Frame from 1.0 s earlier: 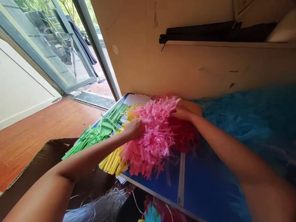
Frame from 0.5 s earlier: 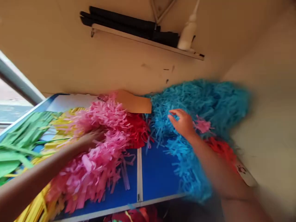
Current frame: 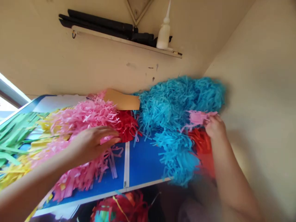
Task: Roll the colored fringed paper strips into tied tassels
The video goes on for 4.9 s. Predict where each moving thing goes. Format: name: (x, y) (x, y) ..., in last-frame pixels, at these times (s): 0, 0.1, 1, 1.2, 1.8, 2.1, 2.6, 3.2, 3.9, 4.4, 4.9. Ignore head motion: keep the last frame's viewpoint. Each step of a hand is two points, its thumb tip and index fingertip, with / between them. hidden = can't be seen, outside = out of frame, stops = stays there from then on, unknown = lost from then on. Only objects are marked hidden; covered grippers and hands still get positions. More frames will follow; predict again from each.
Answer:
small pink fringed paper strip: (199, 119) (203, 120) (114, 173) (117, 179) (118, 186) (124, 194) (130, 198) (128, 211) (128, 205) (130, 207) (123, 204)
left hand: (118, 139)/(119, 135) (131, 148)/(132, 144) (125, 158)/(114, 168) (121, 160)/(117, 164) (122, 161)/(117, 167) (122, 163)/(120, 159) (138, 189)/(134, 181) (131, 189)/(132, 187) (134, 191)/(135, 183) (135, 202)/(143, 185) (130, 193)/(134, 185)
right hand: (206, 112)/(205, 117) (211, 115)/(208, 119) (128, 168)/(134, 156) (128, 167)/(129, 160) (125, 181)/(130, 173) (142, 175)/(144, 166) (140, 180)/(143, 176) (139, 185)/(141, 181) (139, 183)/(141, 180) (138, 188)/(139, 186) (132, 198)/(130, 200)

